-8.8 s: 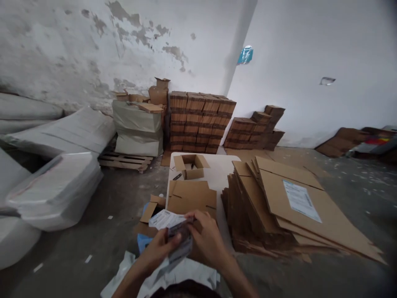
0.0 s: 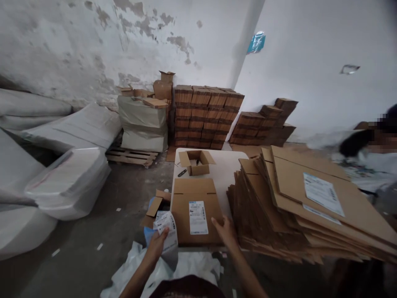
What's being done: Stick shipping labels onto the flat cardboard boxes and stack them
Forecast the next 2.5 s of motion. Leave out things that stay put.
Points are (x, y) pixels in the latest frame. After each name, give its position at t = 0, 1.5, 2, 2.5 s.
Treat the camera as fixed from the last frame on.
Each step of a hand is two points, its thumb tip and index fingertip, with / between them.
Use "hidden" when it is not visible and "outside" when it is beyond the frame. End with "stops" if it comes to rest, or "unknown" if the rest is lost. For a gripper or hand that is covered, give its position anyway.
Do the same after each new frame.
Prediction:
flat cardboard box: hidden (196, 211) (208, 203) (338, 197)

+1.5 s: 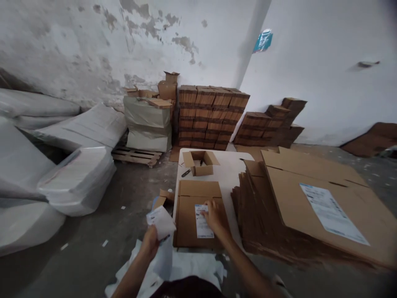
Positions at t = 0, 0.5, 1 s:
flat cardboard box: (200, 214) (212, 207) (353, 205)
right hand: (207, 209)/(206, 204) (254, 212)/(254, 200) (297, 202)/(313, 187)

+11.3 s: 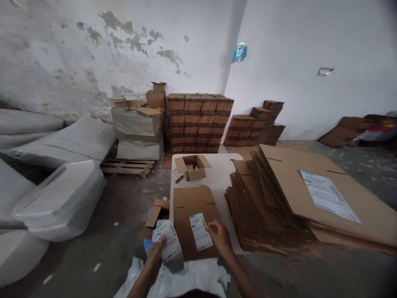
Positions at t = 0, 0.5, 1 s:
right hand: (209, 225)/(211, 223) (222, 219)/(227, 212) (223, 221)/(228, 213)

